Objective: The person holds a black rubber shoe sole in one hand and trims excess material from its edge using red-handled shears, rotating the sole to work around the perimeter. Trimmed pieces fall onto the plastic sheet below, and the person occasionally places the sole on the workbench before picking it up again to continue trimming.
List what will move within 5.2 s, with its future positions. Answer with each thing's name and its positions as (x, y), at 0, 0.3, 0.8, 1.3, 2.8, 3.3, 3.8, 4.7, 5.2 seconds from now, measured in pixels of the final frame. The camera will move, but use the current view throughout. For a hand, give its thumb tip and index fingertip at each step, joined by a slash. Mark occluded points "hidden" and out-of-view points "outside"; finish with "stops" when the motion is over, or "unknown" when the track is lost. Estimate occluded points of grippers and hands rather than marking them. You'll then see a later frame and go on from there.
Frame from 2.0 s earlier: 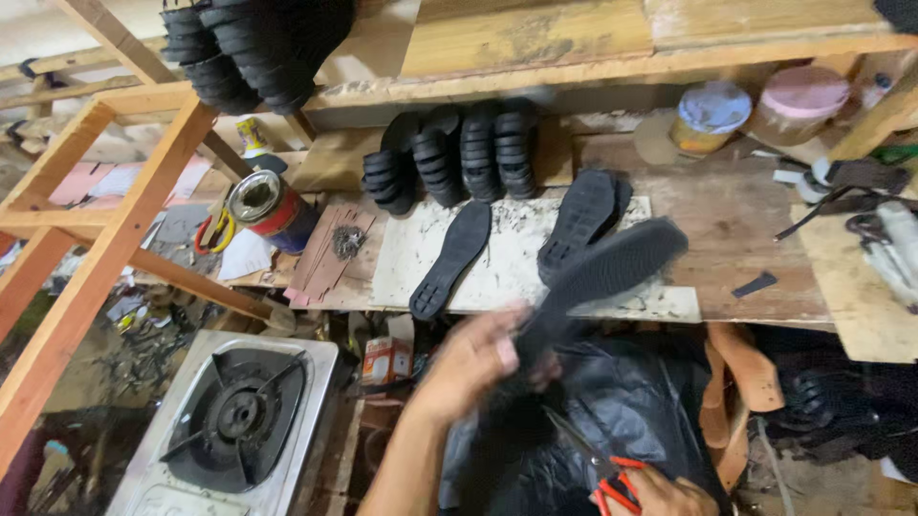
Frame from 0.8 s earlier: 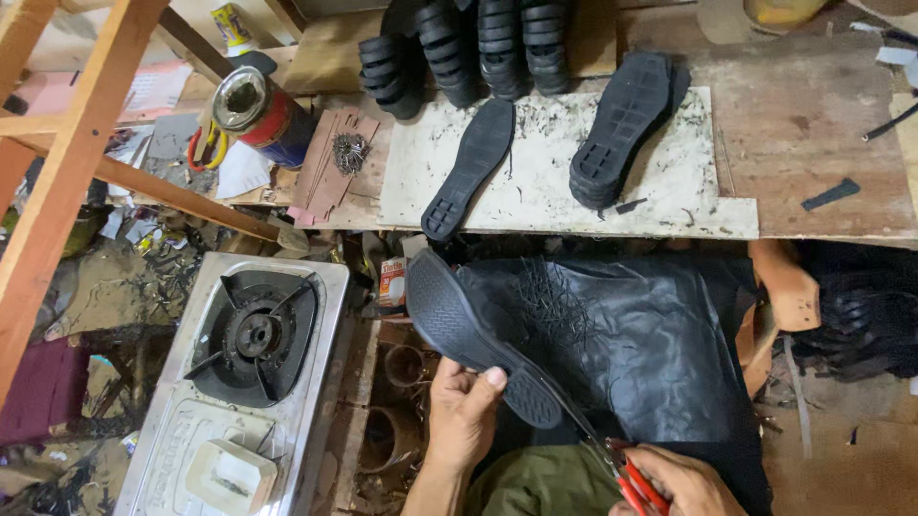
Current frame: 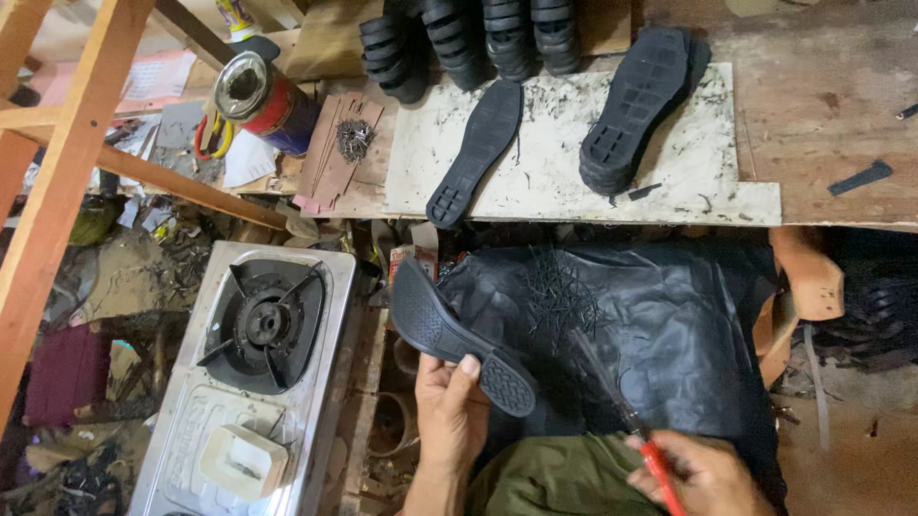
red-handled shears: (634, 424) (623, 467) (610, 460) (619, 452) (635, 441) (595, 418) (597, 435) (589, 428) (596, 424)
black rubber shoe sole: (459, 344) (466, 341) (513, 360) (512, 366) (540, 393) (535, 400) (521, 388) (526, 396) (532, 395)
left hand: (469, 357)/(459, 323) (479, 362)/(469, 325) (527, 396)/(521, 354) (498, 376)/(509, 347) (522, 379)/(524, 347) (529, 403)/(529, 354) (503, 390)/(512, 355) (510, 392)/(520, 359) (516, 390)/(523, 356)
right hand: (642, 474)/(626, 437) (639, 513)/(625, 471) (605, 502)/(608, 439) (619, 503)/(626, 477) (640, 483)/(629, 451) (589, 472)/(599, 402) (596, 478)/(595, 424) (583, 484)/(592, 424) (595, 478)/(601, 408)

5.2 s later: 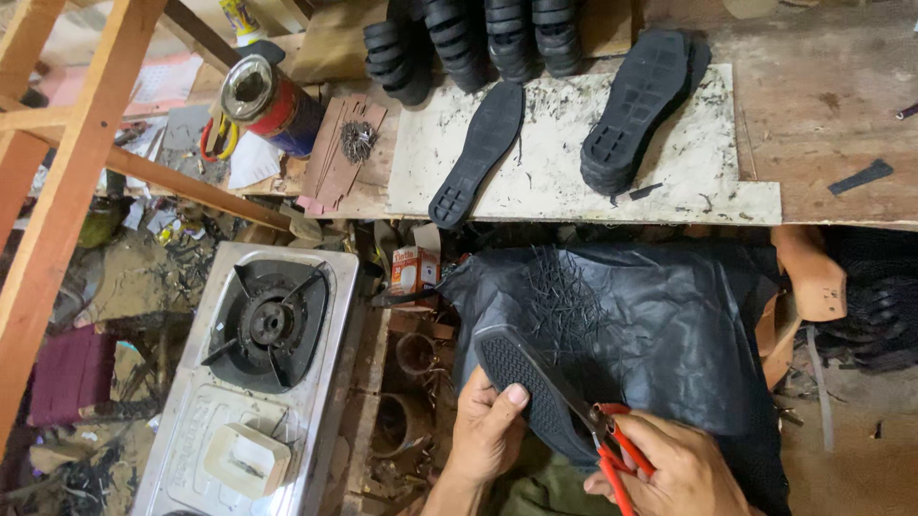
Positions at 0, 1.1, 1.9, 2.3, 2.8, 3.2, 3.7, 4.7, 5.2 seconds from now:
red-handled shears: (598, 424) (619, 430) (622, 415) (635, 412) (637, 426) (643, 443) (645, 453) (649, 455) (620, 379)
black rubber shoe sole: (534, 394) (544, 398) (549, 404) (515, 389) (518, 405) (516, 420) (519, 432) (522, 437) (570, 407)
left hand: (519, 389)/(525, 355) (527, 390)/(536, 360) (535, 400)/(547, 373) (496, 387)/(509, 371) (502, 402)/(517, 389) (499, 416)/(517, 405) (503, 429)/(521, 415) (504, 435)/(521, 425) (564, 482)/(570, 446)
right hand: (597, 478)/(603, 408) (607, 481)/(619, 420) (620, 470)/(624, 400) (634, 472)/(644, 397) (641, 492)/(642, 416) (658, 508)/(648, 433) (665, 515)/(652, 446) outside/(665, 467) (601, 425)/(615, 405)

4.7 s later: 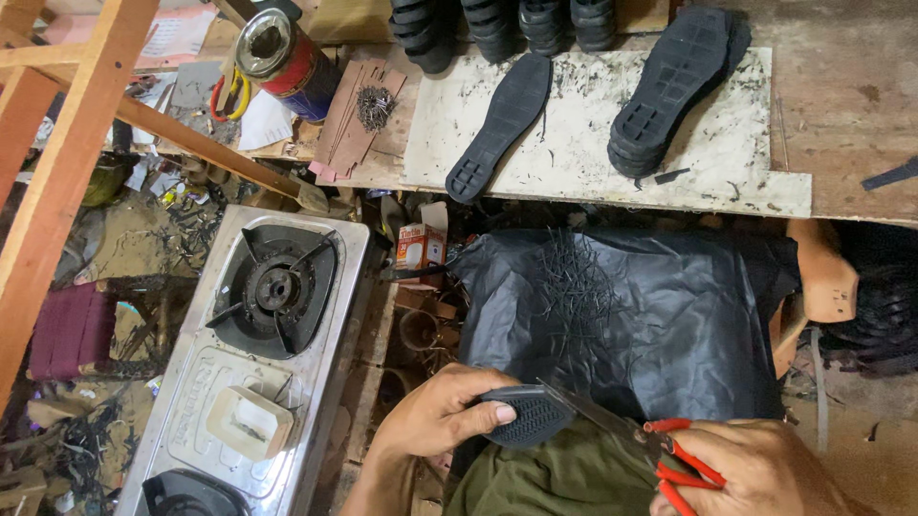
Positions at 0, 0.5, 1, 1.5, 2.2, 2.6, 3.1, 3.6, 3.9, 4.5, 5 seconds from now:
red-handled shears: (648, 441) (625, 366) (623, 393) (612, 413) (617, 435) (628, 434) (633, 451) (606, 406) (600, 404) (663, 438) (666, 431)
black rubber shoe sole: (526, 416) (575, 389) (543, 365) (484, 340) (491, 357) (497, 364) (540, 380) (547, 385) (551, 400) (518, 404) (520, 398)
left hand: (509, 413)/(526, 405) (567, 462)/(575, 427) (537, 387)/(528, 334) (504, 363)/(479, 318) (503, 381)/(480, 332) (513, 396)/(496, 344) (490, 350)/(492, 319) (518, 376)/(527, 348) (532, 394)/(545, 370) (507, 403)/(526, 360) (517, 434)/(521, 347)
right hand: (668, 511)/(663, 454) (604, 410)/(618, 391) (598, 434)/(609, 411) (600, 468)/(616, 393) (620, 490)/(625, 425) (624, 489)/(632, 437) (615, 469)/(630, 450) (602, 464)/(615, 393) (591, 464)/(609, 397) (669, 498)/(676, 434) (680, 496)/(692, 445)

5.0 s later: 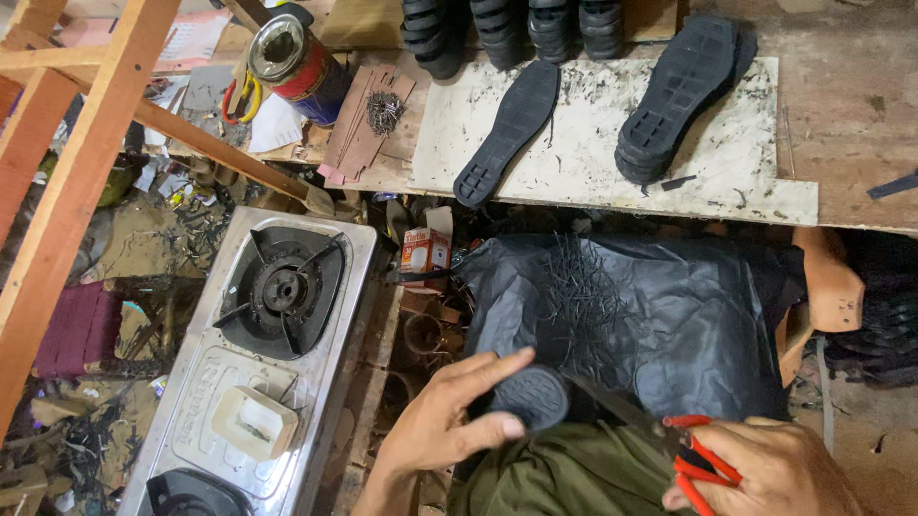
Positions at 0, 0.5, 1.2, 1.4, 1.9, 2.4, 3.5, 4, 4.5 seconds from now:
red-handled shears: (670, 439) (634, 395) (646, 396) (645, 393) (649, 397) (655, 394) (625, 388) stops
black rubber shoe sole: (525, 401) (539, 404) (522, 423) (526, 421) (526, 430) (502, 344) (505, 130) stops
left hand: (522, 437)/(526, 351) (492, 350)/(558, 353) (511, 358)/(554, 413) (515, 359)/(560, 413) (523, 372)/(557, 424) (493, 336)/(478, 264) (495, 177)/(464, 146) (660, 374)/(625, 281) (619, 477)/(567, 345)
right hand: (684, 504)/(697, 453) (622, 441)/(654, 382) (660, 450)/(680, 390) (658, 445)/(676, 385) (671, 448)/(692, 391) (662, 434)/(666, 409) (627, 421)/(652, 384) (622, 414)/(648, 385) (616, 412)/(645, 394)

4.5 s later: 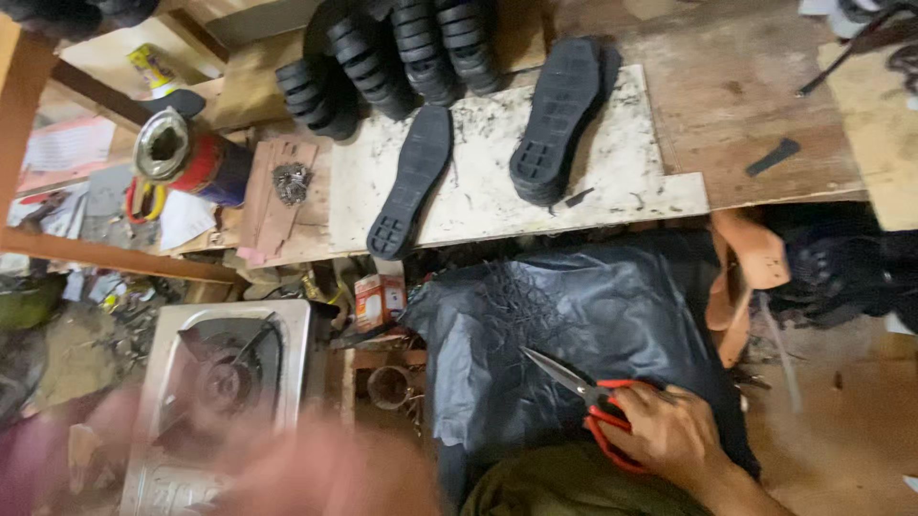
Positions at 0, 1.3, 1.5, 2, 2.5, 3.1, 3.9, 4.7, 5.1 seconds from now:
red-handled shears: (592, 396) (628, 402) (632, 435) (608, 461) (616, 469) (603, 468) (608, 471) (615, 463) (624, 466)
black rubber shoe sole: (555, 116) (459, 380) (427, 353) (444, 375) (450, 380) (474, 395) (488, 410) (522, 420) (535, 428)
left hand: outside (511, 395)/(495, 363) (469, 378)/(458, 342) (477, 404)/(467, 364) (480, 413)/(470, 375) (499, 428)/(496, 394) (497, 420)/(497, 402) (531, 421)/(521, 384) (542, 430)/(529, 386)
right hand: (594, 425)/(617, 399) (628, 443)/(636, 414) (639, 486)/(622, 432) outside/(602, 436) outside/(620, 472) outside/(610, 473) outside/(614, 471) (622, 499)/(601, 444) (628, 515)/(608, 461)

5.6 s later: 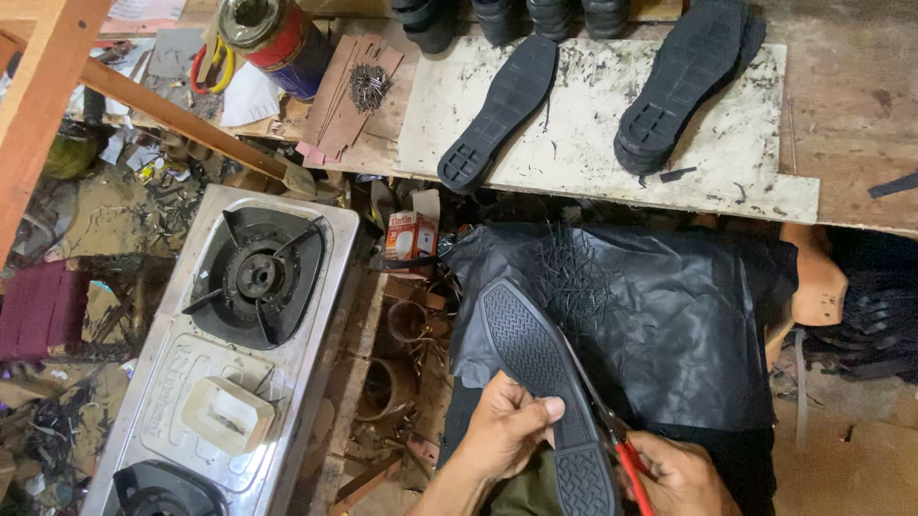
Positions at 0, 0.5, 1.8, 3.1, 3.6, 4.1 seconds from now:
red-handled shears: (615, 433) (617, 424) (599, 415) (617, 410) (624, 421) (646, 445)
black rubber shoe sole: (552, 394) (530, 369) (535, 383) (516, 376) (520, 392) (518, 408)
left hand: (554, 404)/(557, 365) (511, 361)/(505, 319) (529, 395)/(532, 356) (500, 367)/(512, 352) (508, 382)/(520, 373) (507, 399)/(521, 392)
right hand: (617, 472)/(609, 442) (604, 471)/(616, 440) (583, 468)/(605, 404) (605, 470)/(625, 397) (620, 485)/(630, 423) (655, 489)/(670, 459)

